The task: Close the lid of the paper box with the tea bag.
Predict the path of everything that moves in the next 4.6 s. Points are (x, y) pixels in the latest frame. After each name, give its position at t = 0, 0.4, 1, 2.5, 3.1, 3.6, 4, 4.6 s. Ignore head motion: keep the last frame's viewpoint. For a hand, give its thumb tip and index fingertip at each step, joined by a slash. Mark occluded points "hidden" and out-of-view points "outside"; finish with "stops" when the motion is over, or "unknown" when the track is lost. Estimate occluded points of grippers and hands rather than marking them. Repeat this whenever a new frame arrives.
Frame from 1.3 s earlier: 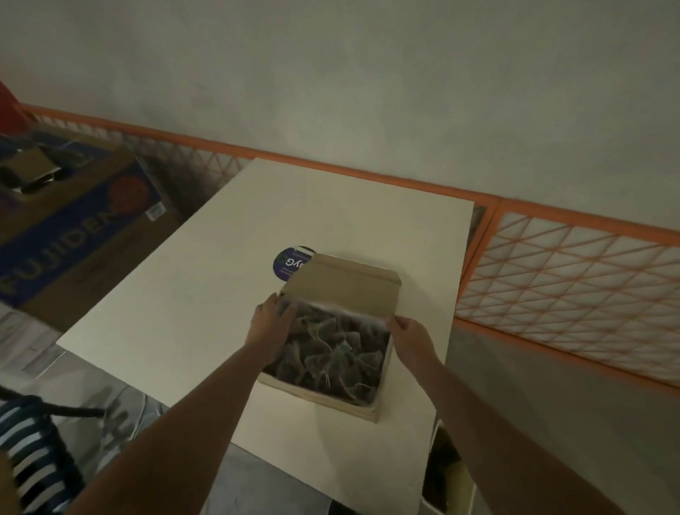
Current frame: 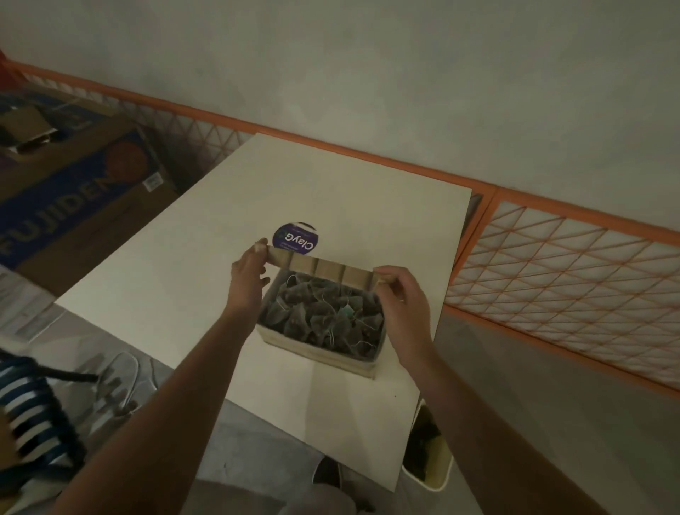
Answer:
brown striped paper box of tea bags: (323, 316) (325, 321) (324, 319) (279, 204) (300, 188) (330, 166) (341, 154) (349, 151)
left hand: (262, 244)/(271, 241) (263, 302)/(254, 292) (267, 326)/(266, 322) (240, 212)/(245, 205) (278, 201)/(276, 186) (310, 176)/(303, 153) (321, 158)/(318, 146) (331, 153)/(319, 142)
right hand: (378, 285)/(373, 274) (357, 340)/(367, 326) (361, 353)/(385, 337) (307, 222)/(314, 217) (322, 216)/(325, 198) (353, 193)/(369, 176) (363, 169)/(384, 165) (370, 164)/(385, 166)

